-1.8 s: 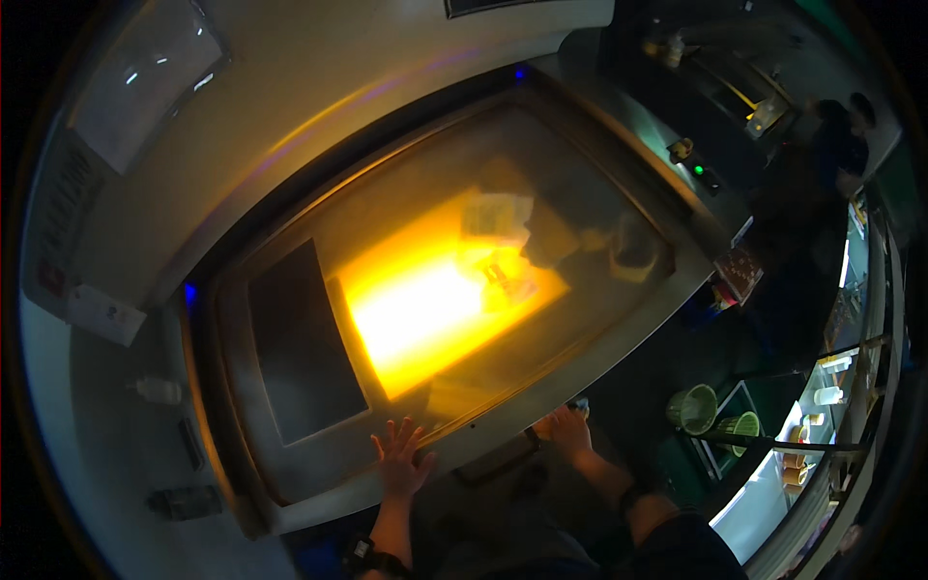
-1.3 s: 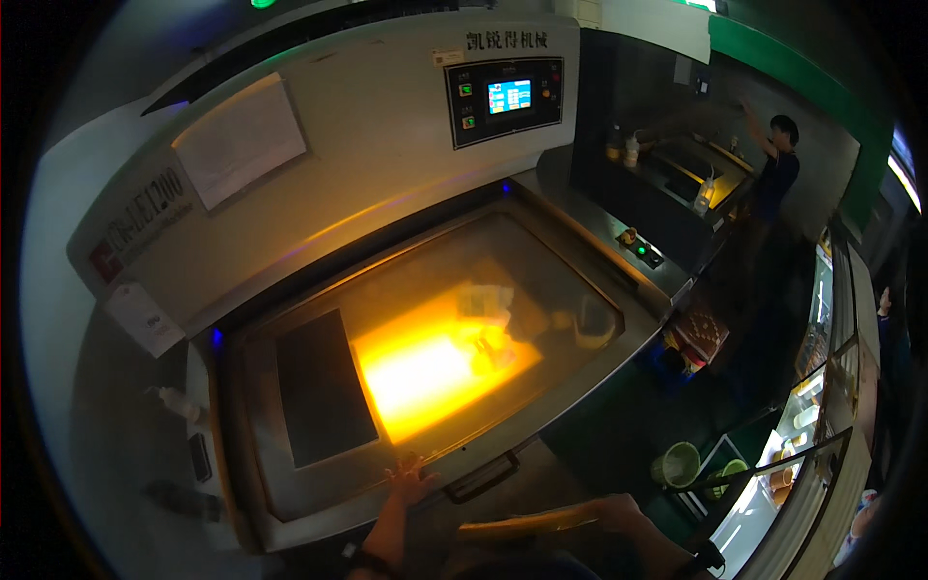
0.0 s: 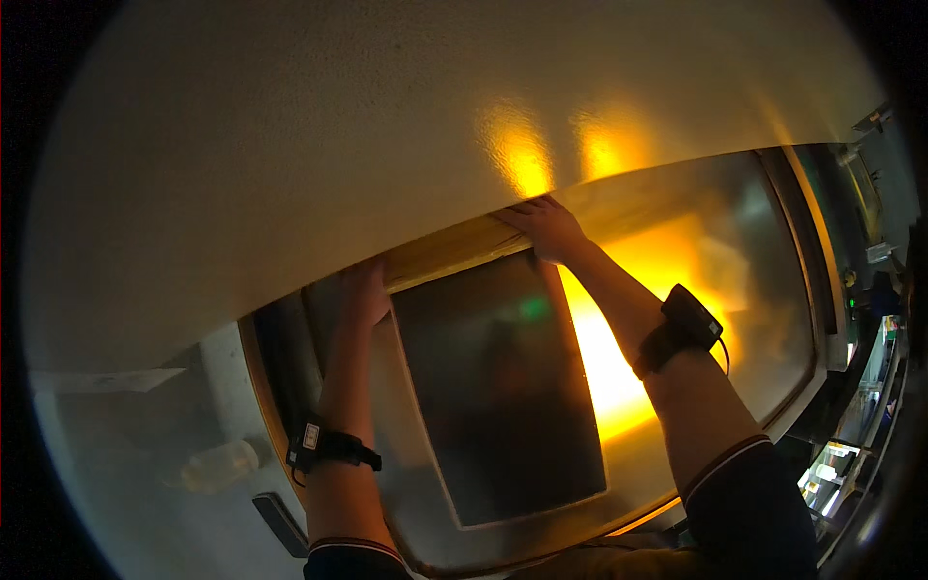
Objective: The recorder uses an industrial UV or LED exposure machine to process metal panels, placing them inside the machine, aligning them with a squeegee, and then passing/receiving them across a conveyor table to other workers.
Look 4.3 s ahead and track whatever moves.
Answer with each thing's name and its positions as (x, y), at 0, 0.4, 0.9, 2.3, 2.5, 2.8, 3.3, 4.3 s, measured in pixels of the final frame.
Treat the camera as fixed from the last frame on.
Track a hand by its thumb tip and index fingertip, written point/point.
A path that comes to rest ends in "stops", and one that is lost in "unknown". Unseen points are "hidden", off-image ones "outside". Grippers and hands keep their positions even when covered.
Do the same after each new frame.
yellow squeegee with blue edge: (452, 246) (514, 436) (591, 536) (596, 472) (614, 532) (706, 498) (720, 445) (564, 427)
left hand: (373, 284)/(383, 246) (436, 438)/(424, 411) (503, 542)/(509, 518) (504, 495)/(513, 466) (514, 563)/(531, 530) (578, 546)/(581, 511) (639, 511)/(642, 476) (453, 453)/(456, 419)
right hand: (531, 240)/(497, 209) (572, 397)/(549, 384) (623, 506)/(607, 492) (642, 451)/(620, 438) (642, 516)/(628, 503) (713, 462)/(708, 438) (830, 323)/(847, 310) (684, 528)/(703, 513)

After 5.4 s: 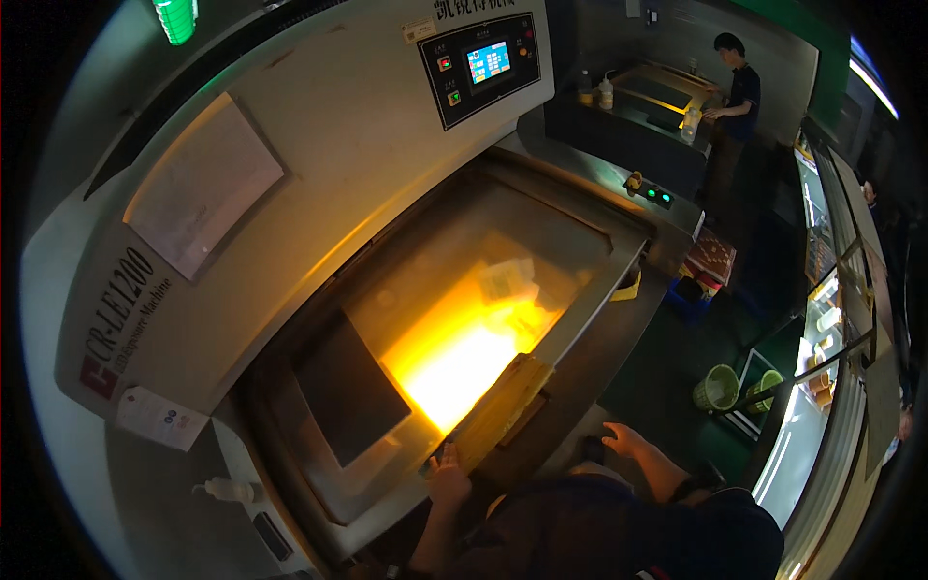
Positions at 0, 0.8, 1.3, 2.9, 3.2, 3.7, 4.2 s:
yellow squeegee with blue edge: (493, 413) (530, 403) (515, 430) stops
pale patterned panel: hidden hidden (418, 274) (479, 351) (547, 349) (804, 428) (847, 429)
left hand: (462, 475)/(452, 444) (521, 456)/(501, 431) (453, 451)/(472, 432) (527, 453)/(487, 425) (516, 465)/(491, 429) (534, 437)/(521, 409) (728, 448)/(741, 426)
right hand: (602, 442)/(606, 424) (725, 438)/(726, 433) (651, 373)/(642, 365) (555, 337)/(568, 340) (613, 384)/(612, 387) (760, 484)/(751, 484) (775, 468)/(776, 463)

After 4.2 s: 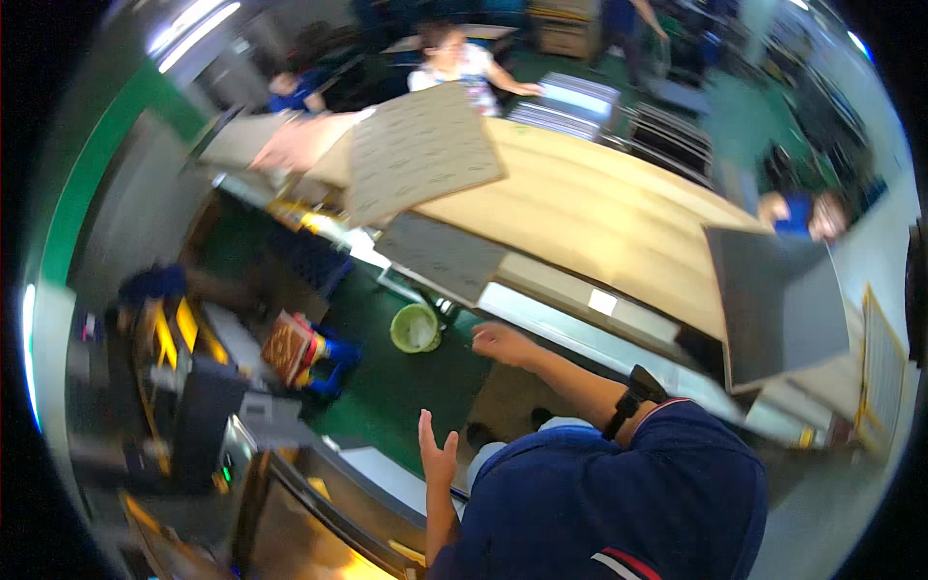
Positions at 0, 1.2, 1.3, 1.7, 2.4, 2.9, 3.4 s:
pale patterned panel: (418, 152) (474, 212) (458, 178) (504, 225) outside outside outside
dark glossy metal panel: (776, 304) (609, 233) (568, 247) (471, 319) outside outside outside
left hand: (450, 433)/(426, 414) (422, 317)/(440, 297) (428, 308)/(453, 301) (434, 449)/(417, 426) outside outside outside
right hand: (477, 347)/(473, 336) (592, 368)/(592, 334) (551, 382)/(553, 344) (562, 360)/(553, 320) (409, 556)/(411, 547) outside outside

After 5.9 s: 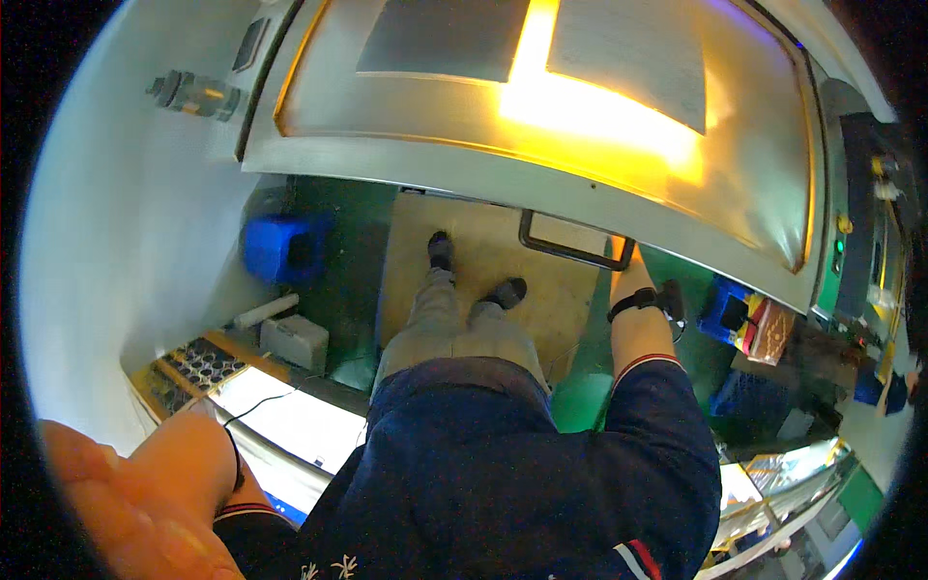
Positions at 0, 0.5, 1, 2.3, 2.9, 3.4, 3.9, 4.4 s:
yellow squeegee with blue edge: hidden hidden (591, 238) (459, 4) (445, 50) outside (501, 101) (552, 181)
right hand: (598, 216)/(605, 199) (604, 223)/(610, 212) (591, 239)/(597, 232) (547, 8)/outside (542, 118)/(521, 89) outside (575, 149)/(562, 119) (609, 208)/(609, 179)

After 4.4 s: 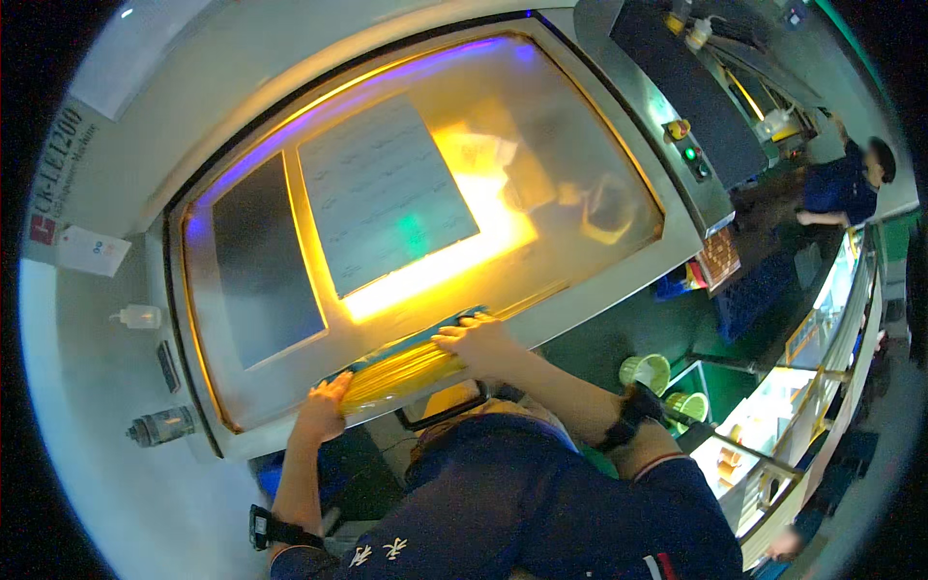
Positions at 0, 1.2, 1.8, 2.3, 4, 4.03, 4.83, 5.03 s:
yellow squeegee with blue edge: (406, 371) (412, 191) (491, 265) (498, 297) (425, 269) (431, 267) (480, 299) (482, 300)
left hand: (339, 417)/(350, 375) (370, 247)/(362, 200) (420, 342)/(425, 296) (425, 357)/(431, 312) (373, 333)/(363, 288) (387, 338)/(374, 292) (424, 467)/(408, 456) (390, 457)/(378, 445)
right hand: (454, 362)/(440, 339) (480, 177)/(455, 166) (683, 195)/(712, 174) (575, 267)/(555, 230) (497, 252)/(466, 231) (506, 251)/(474, 232) (511, 287)/(501, 263) (431, 276)/(421, 252)

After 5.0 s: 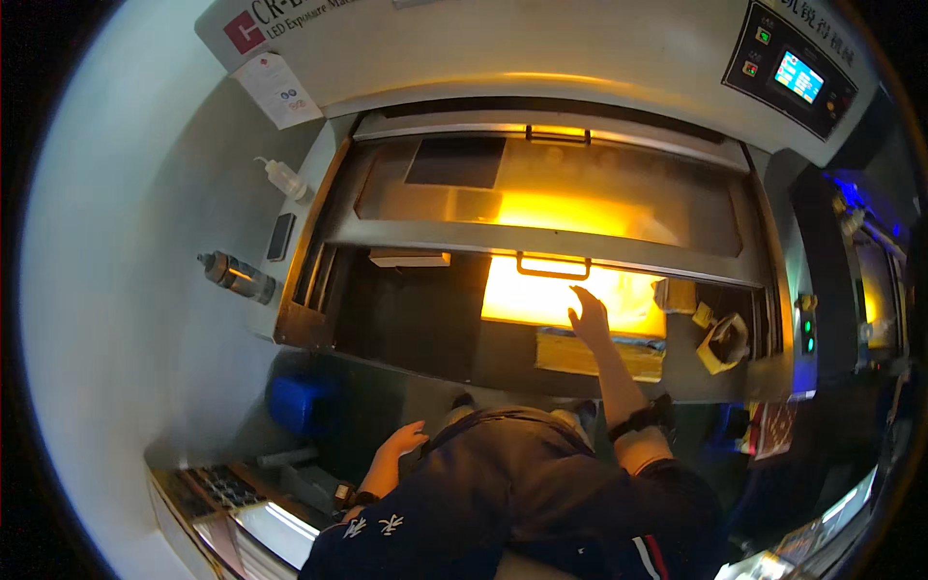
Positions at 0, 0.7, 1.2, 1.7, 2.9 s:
dark glossy metal panel: (455, 162) (455, 162) (442, 210) (430, 256) (467, 278)
framed clear exposure lid with black handle: (548, 196) (517, 261) (508, 247) (598, 181) (492, 138)
left hand: (428, 439)/(422, 424) (383, 398)/(389, 385) (399, 284)/(389, 276) (402, 276)/(368, 267) (402, 287)/(402, 272)
right hand: (570, 313)/(574, 289) (531, 419)/(550, 412) (538, 342)/(529, 334) (513, 223)/(529, 251) (530, 435)/(561, 438)

